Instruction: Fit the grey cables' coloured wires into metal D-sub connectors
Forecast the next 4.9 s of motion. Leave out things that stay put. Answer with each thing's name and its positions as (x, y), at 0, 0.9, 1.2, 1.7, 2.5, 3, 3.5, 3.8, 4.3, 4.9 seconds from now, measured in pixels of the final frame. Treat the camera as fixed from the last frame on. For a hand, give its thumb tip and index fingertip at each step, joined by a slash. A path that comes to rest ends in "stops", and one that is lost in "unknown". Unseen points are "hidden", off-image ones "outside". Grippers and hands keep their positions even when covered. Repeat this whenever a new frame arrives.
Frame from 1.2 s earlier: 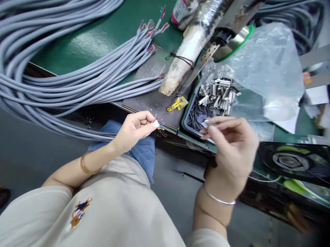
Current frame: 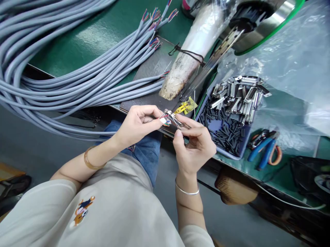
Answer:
thin solder wire: (195, 103) (198, 105) (197, 106) (194, 105) (194, 106) (193, 106) (193, 105) (194, 108) (192, 110) (191, 107)
right hand: (174, 131)/(177, 136) (173, 131)/(176, 135) (174, 130)/(176, 134) (175, 124)/(175, 127) (172, 128)/(176, 132) (172, 126)/(174, 131) (172, 124)/(174, 130) (170, 128)/(172, 130) (174, 127)/(175, 129) (171, 124)/(173, 126)

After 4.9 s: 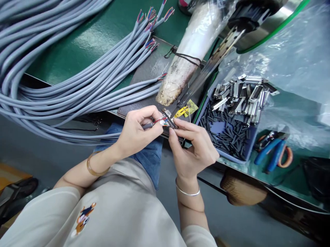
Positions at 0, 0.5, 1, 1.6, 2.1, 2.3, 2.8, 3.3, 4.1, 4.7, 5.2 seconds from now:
grey cable with coloured wires: (149, 125) (150, 124) (149, 126) (149, 124) (150, 124) (150, 125) (149, 126) (148, 124) (136, 141) (134, 142) (141, 137)
metal D-sub connector: (170, 119) (170, 118) (171, 124) (170, 120) (170, 122) (170, 123) (169, 120) (170, 120) (160, 135) (156, 137) (161, 129)
thin solder wire: (190, 113) (190, 114) (206, 119) (193, 114) (194, 114) (194, 113) (192, 114) (192, 115) (211, 125) (184, 123) (182, 122)
left hand: (163, 123)/(159, 128) (167, 123)/(161, 128) (166, 130)/(157, 131) (164, 125)/(157, 127) (164, 128)/(158, 129) (167, 129)/(159, 131) (165, 126)/(158, 128) (167, 124)/(160, 128) (149, 143)/(142, 137) (147, 147)/(146, 137) (164, 142)/(151, 136)
right hand: (169, 129)/(172, 132) (170, 129)/(173, 131) (208, 152)/(229, 150) (171, 131)/(173, 135) (171, 132)/(173, 136) (173, 132)/(176, 136) (170, 130)/(174, 134) (168, 131)/(171, 134) (212, 156)/(257, 168) (159, 145)/(159, 148) (166, 138)/(167, 137)

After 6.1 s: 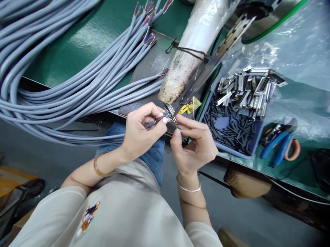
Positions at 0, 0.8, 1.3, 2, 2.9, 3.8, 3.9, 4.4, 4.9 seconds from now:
grey cable with coloured wires: (151, 124) (152, 124) (152, 121) (146, 129) (151, 122) stops
metal D-sub connector: (171, 115) (171, 115) (173, 113) (168, 128) (173, 115) stops
left hand: (167, 121)/(161, 125) (168, 122)/(159, 125) (172, 119)/(161, 123) (157, 135)/(157, 128) (168, 120)/(161, 121) (169, 120)/(162, 124) (169, 120)/(162, 124) (168, 120)/(161, 123) (166, 121)/(159, 124)
right hand: (173, 129)/(175, 134) (173, 129)/(174, 137) (172, 126)/(172, 129) (176, 138)/(180, 139) (174, 128)/(176, 131) (174, 125)/(176, 130) (174, 124)/(176, 130) (172, 125)/(176, 130) (171, 125)/(175, 133)

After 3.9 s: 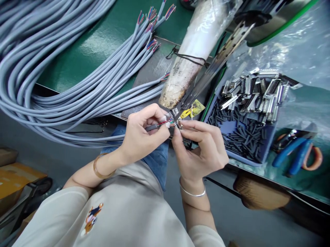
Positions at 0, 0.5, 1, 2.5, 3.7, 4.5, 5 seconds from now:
grey cable with coloured wires: (153, 127) (153, 126) (153, 127) (146, 146) (140, 152) (146, 140) (152, 128)
metal D-sub connector: (175, 118) (175, 119) (175, 120) (170, 153) (160, 143) (163, 132) (172, 121)
thin solder wire: (192, 113) (193, 112) (193, 112) (194, 126) (203, 136) (187, 128) (191, 117)
left hand: (170, 124)/(163, 128) (169, 125)/(162, 127) (168, 126)/(160, 128) (169, 158)/(156, 146) (148, 153)/(147, 150) (166, 146)/(154, 138) (168, 127)/(161, 130)
right hand: (175, 129)/(178, 135) (174, 129)/(177, 135) (173, 129)/(177, 138) (173, 146)/(179, 153) (189, 163)/(198, 153) (168, 144)/(169, 148) (175, 136)/(178, 142)

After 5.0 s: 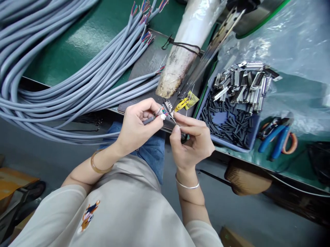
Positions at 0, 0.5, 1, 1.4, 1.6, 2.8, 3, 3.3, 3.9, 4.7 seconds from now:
grey cable with coloured wires: (150, 119) (151, 118) (150, 118) (148, 125) (147, 127) (152, 143) (145, 150) (150, 183) (150, 137) (148, 140)
metal D-sub connector: (169, 112) (171, 110) (171, 109) (168, 114) (167, 115) (170, 141) (165, 152) (181, 204) (168, 133) (168, 134)
thin solder wire: (187, 107) (189, 104) (187, 104) (187, 108) (187, 108) hidden hidden hidden (206, 116) (189, 109)
small black heat-shrink sleeve: hidden hidden hidden hidden hidden hidden hidden (222, 105) (194, 140) (159, 141)
left hand: (166, 118)/(159, 120) (169, 116)/(161, 118) (170, 116)/(162, 118) (165, 121)/(163, 118) (167, 126)/(162, 125) (161, 145)/(162, 148) (154, 156)/(160, 157) (161, 198)/(164, 203) (168, 142)/(163, 139) (164, 148)/(162, 136)

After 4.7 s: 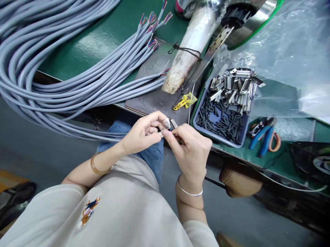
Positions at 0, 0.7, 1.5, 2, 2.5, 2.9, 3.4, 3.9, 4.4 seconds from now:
grey cable with coloured wires: (154, 131) (152, 130) (151, 125) (153, 119) (155, 112) (156, 110) (156, 109) (156, 110) (156, 117)
metal D-sub connector: (173, 126) (170, 120) (172, 116) (172, 111) (175, 104) (175, 102) (176, 101) (174, 102) (173, 109)
thin solder wire: (191, 104) (195, 99) (193, 106) (199, 103) hidden hidden hidden hidden (193, 95)
left hand: (169, 139)/(166, 128) (170, 135)/(165, 133) (171, 129)/(163, 126) (168, 120)/(163, 118) (170, 112)/(165, 112) (171, 109)/(165, 110) (175, 110)/(166, 109) (173, 111)/(165, 110) (170, 118)/(165, 118)
right hand: (166, 130)/(173, 138) (177, 124)/(174, 119) (205, 128)/(212, 123) (177, 124)/(182, 126) (179, 117)/(183, 120) (178, 115)/(182, 115) (176, 113)/(175, 111) (174, 112)/(175, 112) (174, 120)/(175, 122)

